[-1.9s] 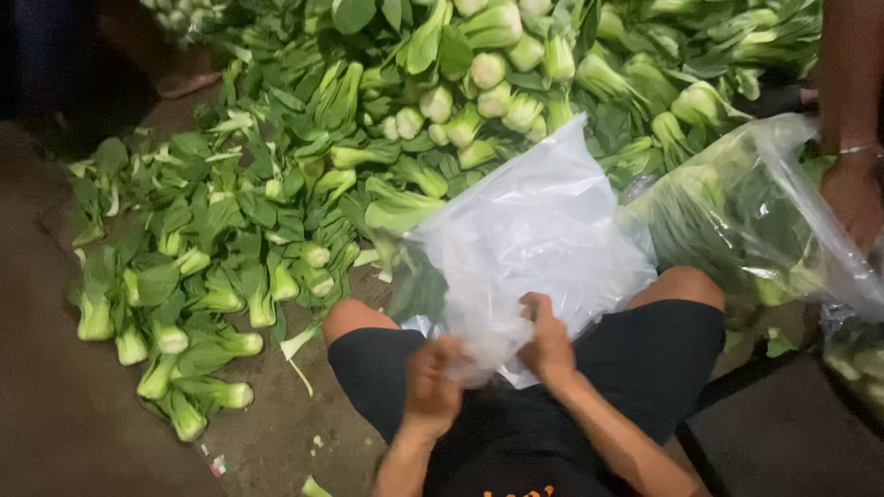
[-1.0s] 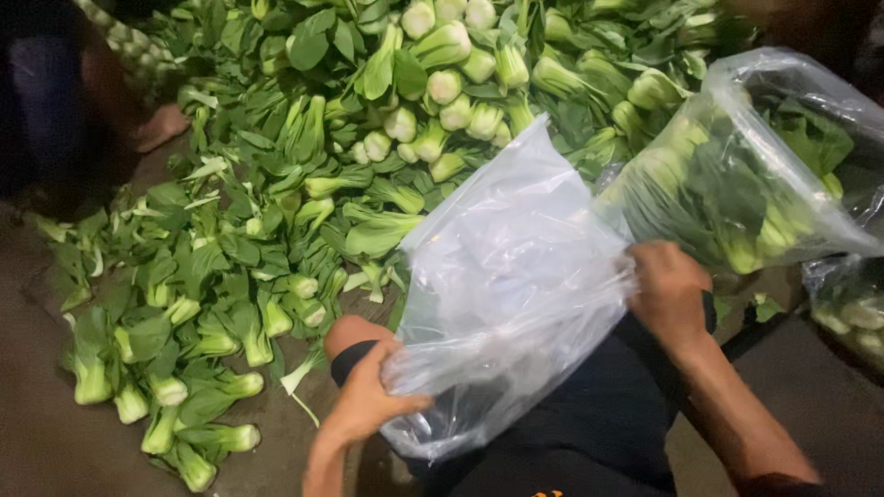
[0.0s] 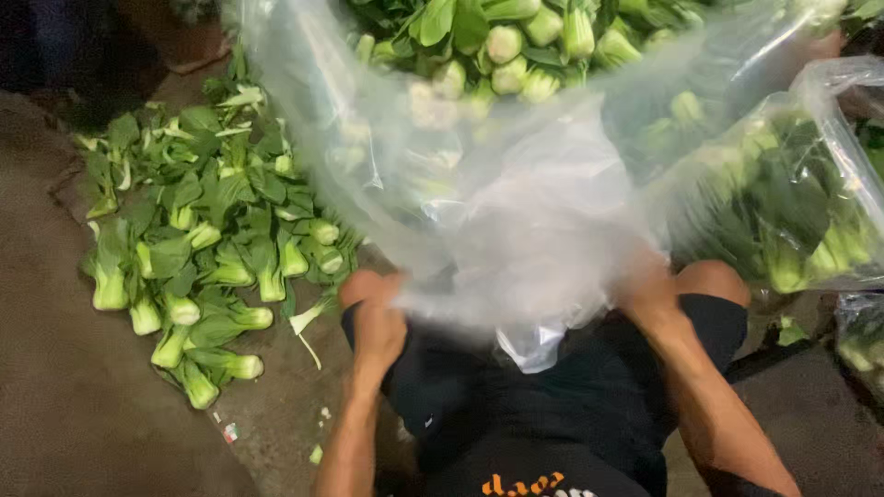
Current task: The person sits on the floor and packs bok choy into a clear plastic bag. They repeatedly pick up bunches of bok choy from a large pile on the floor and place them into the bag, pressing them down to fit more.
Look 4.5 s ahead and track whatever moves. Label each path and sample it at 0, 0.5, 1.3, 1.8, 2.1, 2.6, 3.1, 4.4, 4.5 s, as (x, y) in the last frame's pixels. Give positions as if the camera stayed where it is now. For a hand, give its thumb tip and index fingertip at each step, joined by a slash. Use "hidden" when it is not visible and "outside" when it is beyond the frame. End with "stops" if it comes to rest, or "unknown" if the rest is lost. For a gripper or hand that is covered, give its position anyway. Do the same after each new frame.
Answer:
clear plastic bag: (511, 221) (519, 341) (538, 362) (510, 299) (495, 309) (511, 353) (502, 311) (510, 339) (515, 338)
left hand: (387, 317)/(392, 290) (411, 343)/(419, 324) (406, 355)/(404, 343) (331, 343)/(330, 316) (356, 331)/(351, 318) (374, 361)/(370, 342) (408, 322)/(407, 312) (382, 323)/(390, 315) (368, 327)/(367, 311)
right hand: (611, 261)/(613, 237) (631, 331)/(609, 306) (664, 339)/(645, 335) (658, 263)/(665, 239) (612, 307)/(619, 286) (636, 354)/(636, 329) (604, 338)/(604, 309) (634, 313)/(615, 302) (637, 326)/(636, 307)

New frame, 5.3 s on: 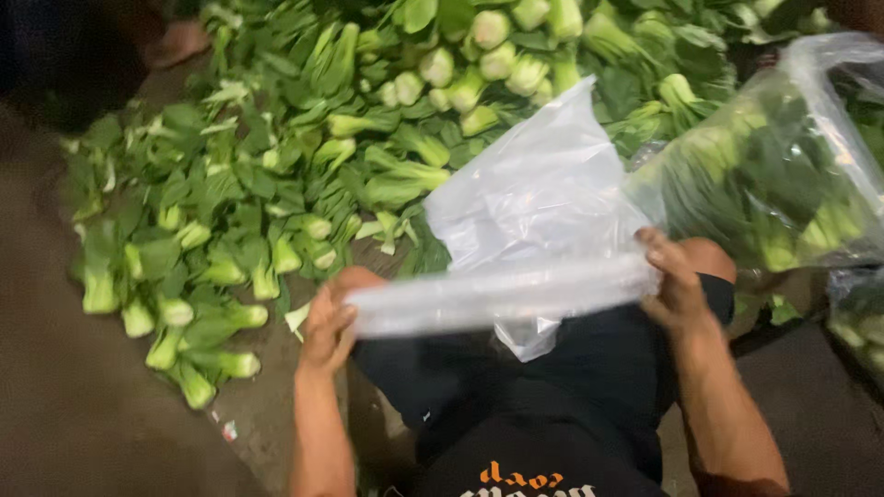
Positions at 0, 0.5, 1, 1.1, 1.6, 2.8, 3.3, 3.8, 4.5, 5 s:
clear plastic bag: (500, 297) (480, 275) (486, 297) (463, 272) (382, 282) (326, 330) (294, 332) stops
bunch of bok choy: hidden hidden hidden hidden hidden (337, 198) (276, 266) (267, 313) (281, 386) (263, 338)
left hand: (350, 310)/(355, 276) (345, 304)/(339, 282) (351, 309)/(358, 301) (330, 327)/(312, 298) (317, 315)/(315, 310) (338, 316)/(324, 294) (299, 273)/(284, 268) (282, 303)/(262, 284) (280, 382)/(269, 375) (263, 341)/(256, 332)
right hand: (632, 290)/(643, 258) (626, 262)/(631, 242) (614, 235)/(618, 235) (588, 243)/(598, 228) (373, 292)/(364, 286) (353, 244)/(355, 206) (410, 181)/(418, 144) (395, 204)/(402, 171) (284, 226)/(268, 192) unknown

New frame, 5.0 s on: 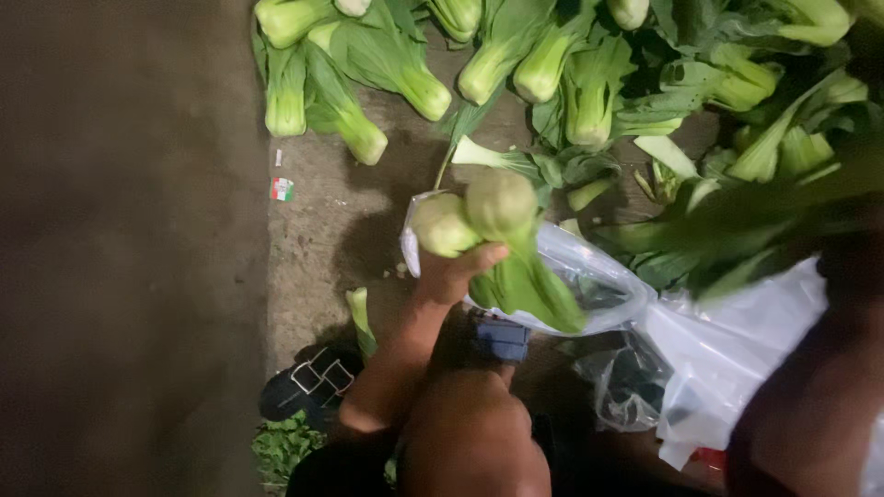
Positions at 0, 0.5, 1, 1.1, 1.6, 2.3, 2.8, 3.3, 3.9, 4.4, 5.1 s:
clear plastic bag: (552, 273) (552, 273) (552, 273) (552, 273) (507, 249) (485, 239) (488, 250) (487, 243) (501, 244) stops
bunch of bok choy: (497, 242) (512, 267) (515, 278) (522, 272) (499, 239) (468, 243) (482, 245) (473, 266) (469, 248) (482, 254) (473, 236)
bunch of bok choy: hidden hidden hidden hidden hidden hidden hidden hidden hidden (593, 93) (457, 249)
left hand: (500, 251)/(491, 221) (494, 277)/(495, 251) (509, 274)/(509, 253) (520, 278)/(521, 255) (439, 207)/(412, 182) (428, 235)/(402, 207) (412, 278)/(393, 262) (443, 191)/(439, 190) (468, 294)/(475, 234) (463, 307)/(481, 238) (485, 242)/(464, 212)

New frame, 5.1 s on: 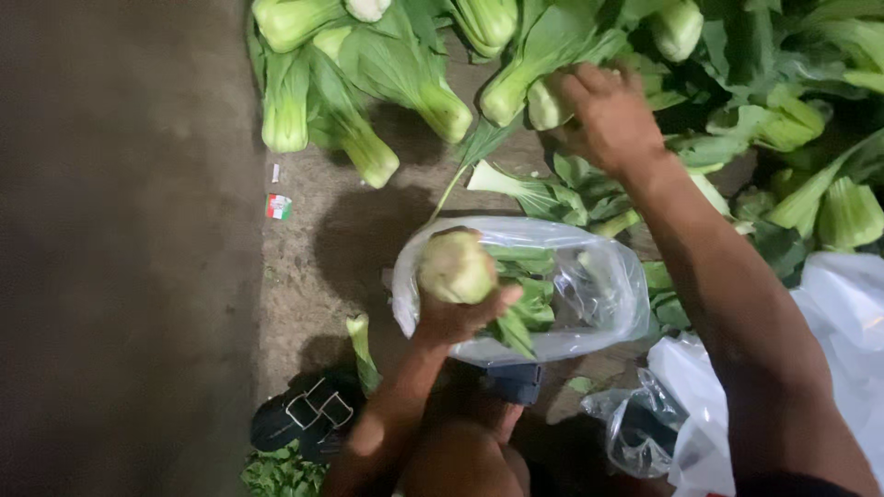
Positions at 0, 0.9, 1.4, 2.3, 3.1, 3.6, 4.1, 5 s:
clear plastic bag: (525, 287) (525, 287) (525, 287) (525, 287) (516, 303) (546, 301) (565, 293) (572, 321)
bunch of bok choy: (470, 279) (461, 306) (455, 269) (474, 340) (556, 324) (579, 317) (596, 305) (584, 312)
left hand: (509, 290)/(486, 252) (440, 316)/(432, 279) (459, 287)/(435, 248) (478, 373)/(470, 336) (539, 336)/(562, 287) (598, 289)/(602, 257) (592, 314)/(615, 298) (607, 371)/(628, 321)
right hand: (558, 138)/(565, 80) (470, 37)/outside unknown

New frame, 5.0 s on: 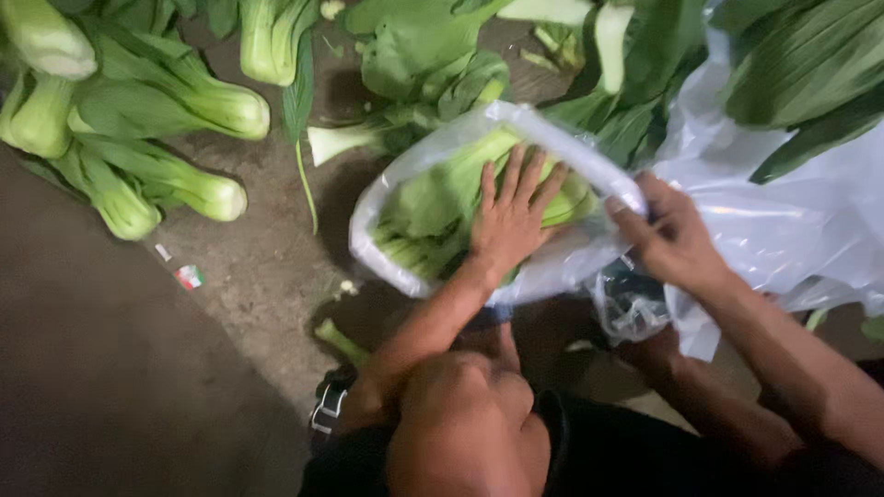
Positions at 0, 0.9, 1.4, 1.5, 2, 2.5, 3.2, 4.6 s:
clear plastic bag: (497, 204) (493, 196) (495, 190) (496, 197) (503, 195) (519, 171) (448, 173) (415, 158)
bunch of bok choy: (497, 191) (523, 183) (509, 177) (513, 178) (495, 170) (396, 113) stops
left hand: (568, 230)/(562, 169) (567, 222)/(550, 124) (593, 214)/(564, 122) (589, 223)/(560, 133) (599, 214)/(584, 126) (392, 220)/(375, 213) (342, 235)/(304, 211) (575, 111)/(524, 62)
right hand: (613, 201)/(615, 204) (559, 109)/(557, 110) (592, 156)/(609, 134) (613, 161)/(609, 174) (637, 215)/(612, 211) (652, 122)/(654, 123) (720, 324)/(684, 280) outside

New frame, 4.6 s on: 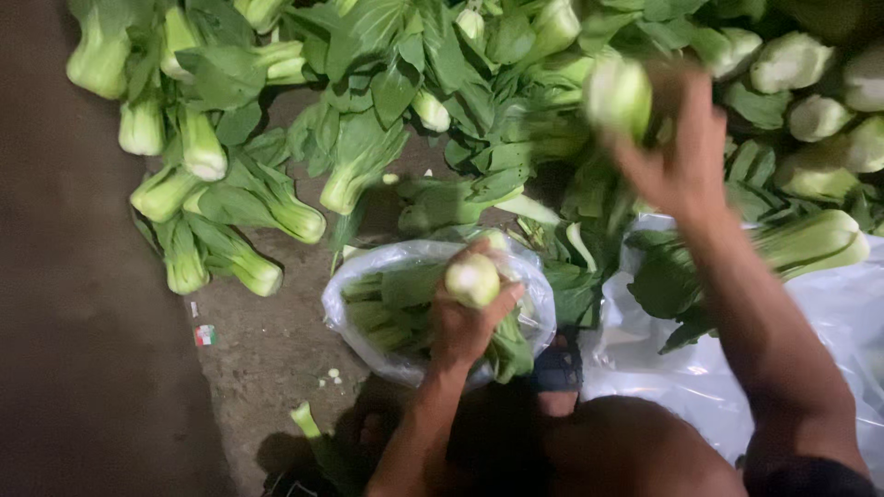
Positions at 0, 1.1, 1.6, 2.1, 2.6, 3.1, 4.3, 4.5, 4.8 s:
clear plastic bag: (435, 311) (435, 311) (435, 311) (435, 311) (435, 311) (435, 311) (359, 288) (390, 283) (419, 267)
bunch of bok choy: (483, 293) (501, 285) (460, 345) (424, 306) (486, 289) (473, 251) (370, 260) (381, 262) (405, 249)
left hand: (528, 294)/(503, 258) (493, 294)/(477, 263) (442, 331)/(425, 302) (436, 320)/(403, 292) (474, 311)/(462, 294) (435, 305)/(393, 279) (322, 271)/(301, 261) (350, 313)/(330, 301) (407, 349)/(398, 345)
right hand: (601, 145)/(637, 79) (549, 264)/(561, 203) (499, 241)/(475, 197) (578, 166)/(587, 131) (506, 249)/(497, 213) (508, 298)/(481, 221) (349, 316)/(331, 282) (366, 325)/(332, 294) (413, 333)/(393, 331)

